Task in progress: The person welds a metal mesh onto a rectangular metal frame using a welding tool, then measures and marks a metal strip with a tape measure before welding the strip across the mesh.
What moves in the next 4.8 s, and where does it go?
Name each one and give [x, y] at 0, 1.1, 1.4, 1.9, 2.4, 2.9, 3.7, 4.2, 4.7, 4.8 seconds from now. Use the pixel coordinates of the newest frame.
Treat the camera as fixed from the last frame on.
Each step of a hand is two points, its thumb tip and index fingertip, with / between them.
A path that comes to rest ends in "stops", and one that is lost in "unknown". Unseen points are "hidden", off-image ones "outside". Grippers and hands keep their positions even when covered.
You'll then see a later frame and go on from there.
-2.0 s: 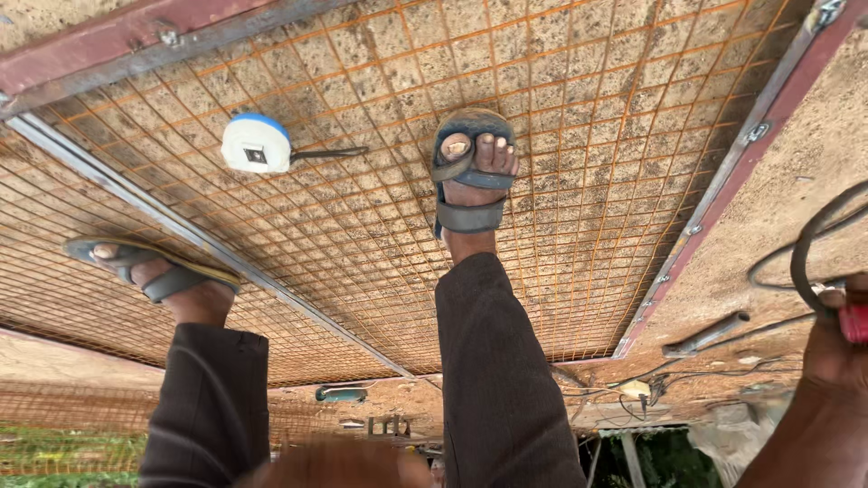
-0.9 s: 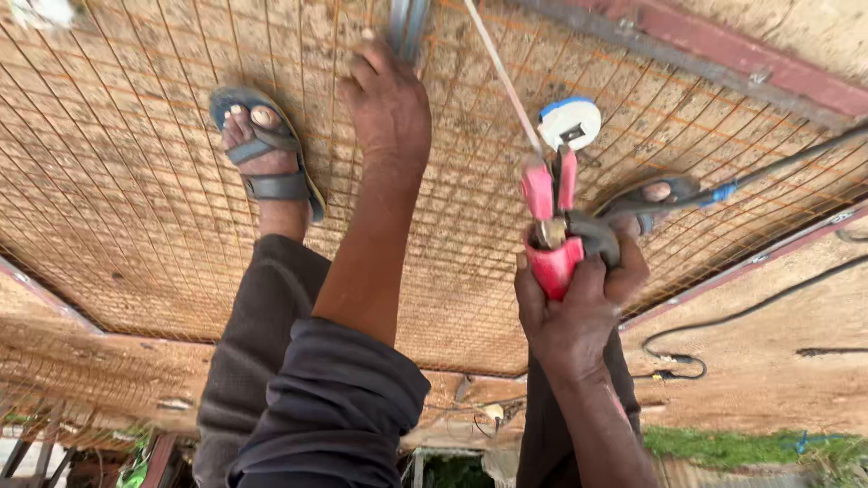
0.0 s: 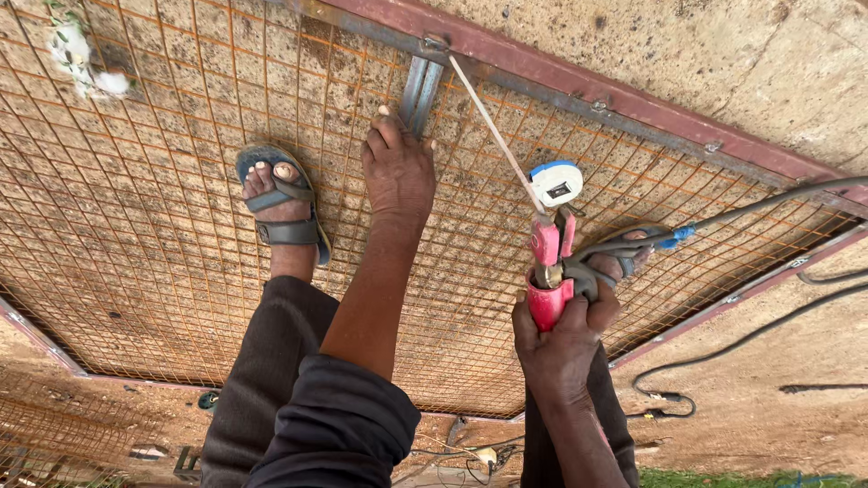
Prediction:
red welding electrode holder with rod: [548, 271] [692, 345] [656, 348] [643, 364] outside outside outside [471, 432] [487, 380] [482, 379]
long silver metal strip: [419, 98] [369, 279] stops
dark rough metal bar: [458, 430] [458, 430] [458, 430] [458, 430] [458, 430] [458, 430] [466, 420] [471, 413] [464, 424] [464, 424]
left hand: [427, 147]/[385, 119] outside outside outside outside outside [505, 434]/[508, 425] [473, 396]/[483, 387] stops
right hand: [524, 304]/[565, 285] [637, 377]/[683, 354] [610, 384]/[644, 354] [614, 382]/[636, 367] outside outside outside [505, 443]/[482, 432] [519, 394]/[502, 387] [517, 390]/[501, 384]

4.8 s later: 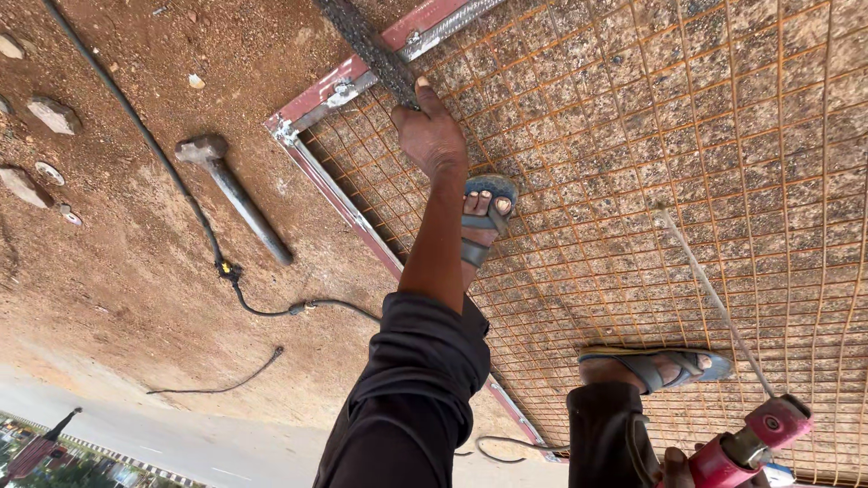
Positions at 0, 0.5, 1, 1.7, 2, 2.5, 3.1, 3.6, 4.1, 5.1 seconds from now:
red welding electrode holder with rod: [743, 449] [745, 445] [722, 428] [634, 220] [614, 218] [502, 245] [556, 252] [521, 260] [522, 275] outside
dark rough metal bar: [362, 38] [366, 51] [359, 32] [347, 2] stops
left hand: [421, 82]/[421, 108] [415, 72]/[421, 103] [456, 71]/[467, 88] [521, 296]/[523, 285] [530, 371]/[536, 370] [463, 314]/[502, 302] [476, 323]/[515, 304] [470, 318]/[500, 293] [479, 314]/[517, 301] [568, 385]/[559, 368]
right hand: [681, 450]/[718, 457] [685, 456]/[727, 454] [659, 421]/[703, 421] [584, 253]/[634, 238] [568, 267]/[616, 253] [498, 300]/[545, 267] [529, 303]/[549, 282] [496, 305]/[533, 283] [506, 327]/[553, 298] outside

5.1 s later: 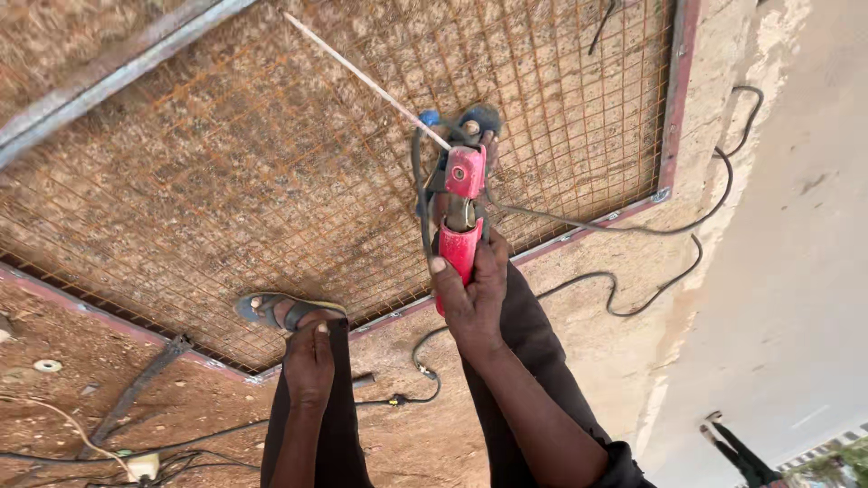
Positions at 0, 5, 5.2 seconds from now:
red welding electrode holder with rod: [461, 221] [809, 7] outside
left hand: [321, 329]/[325, 321] outside outside
right hand: [438, 264]/[449, 248] outside/[780, 10] outside/[805, 2]

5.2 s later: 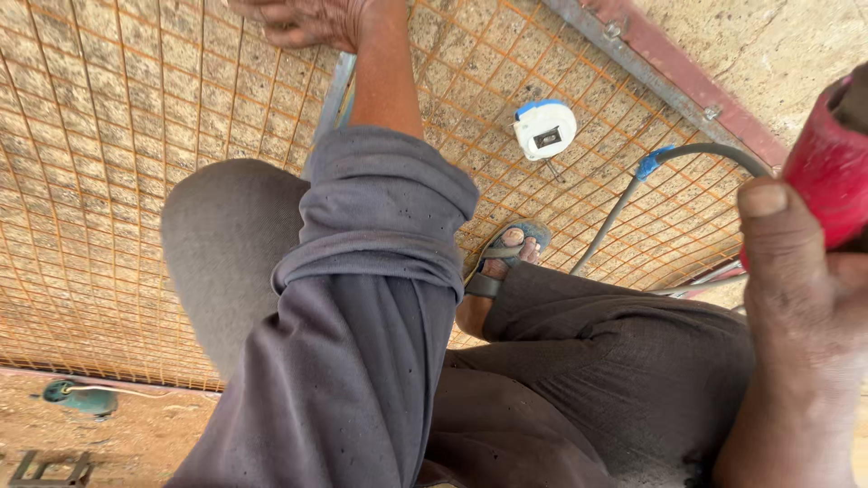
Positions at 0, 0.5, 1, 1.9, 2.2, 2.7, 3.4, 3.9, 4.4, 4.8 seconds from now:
red welding electrode holder with rod: [830, 156] outside [614, 242] [624, 245] [572, 238] [606, 212] [569, 242] [556, 248] [556, 250] [537, 251]
right hand: [743, 208]/[795, 172] [779, 167]/[825, 154] [563, 283]/[637, 247] [558, 290]/[618, 262] [522, 280]/[582, 254] [545, 253]/[603, 218] [536, 276]/[590, 256] [530, 278]/[587, 259] [528, 281]/[577, 254] [519, 279]/[571, 257]

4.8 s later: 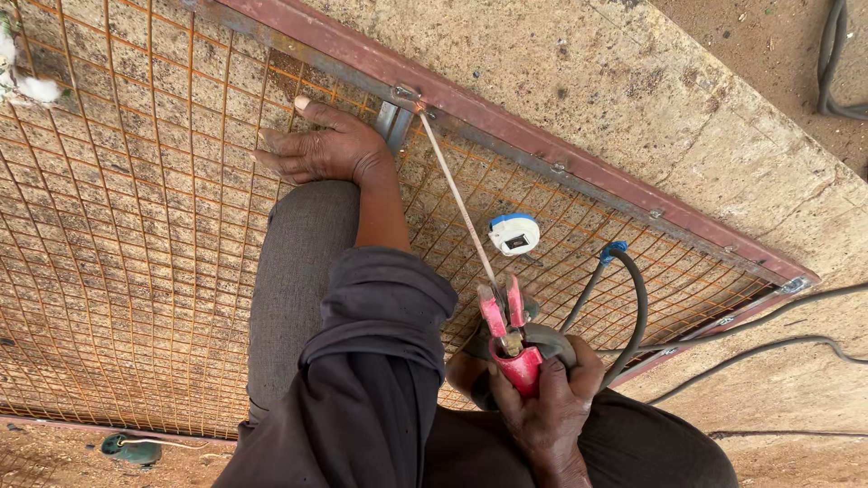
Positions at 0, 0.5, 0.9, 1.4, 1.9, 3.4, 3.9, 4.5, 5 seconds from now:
red welding electrode holder with rod: [510, 342] [509, 337] [507, 335] [506, 332] [561, 341] [621, 479] [654, 485] [592, 446] [600, 423]
right hand: [496, 365]/[537, 348] [493, 365]/[534, 344] [493, 361]/[537, 346] [493, 361]/[535, 345] [519, 359]/[567, 342] outside/[612, 461] outside/[626, 469] [557, 472]/[553, 473] [566, 454]/[559, 452]

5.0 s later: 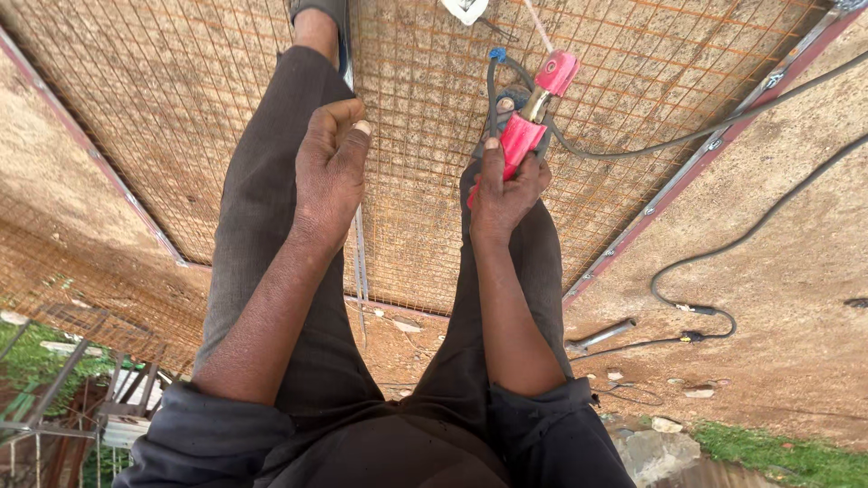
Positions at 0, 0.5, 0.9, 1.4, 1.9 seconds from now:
red welding electrode holder with rod: [532, 115] [446, 52] [435, 20] [432, 40] [508, 62]
left hand: [366, 120]/[360, 92] [387, 1]/outside outside [388, 22]/[400, 23] [426, 60]/[423, 39]
right hand: [497, 142]/[502, 154] [412, 95]/[434, 82] [392, 64]/[422, 64] [401, 88]/[432, 69] [481, 109]/[517, 92]

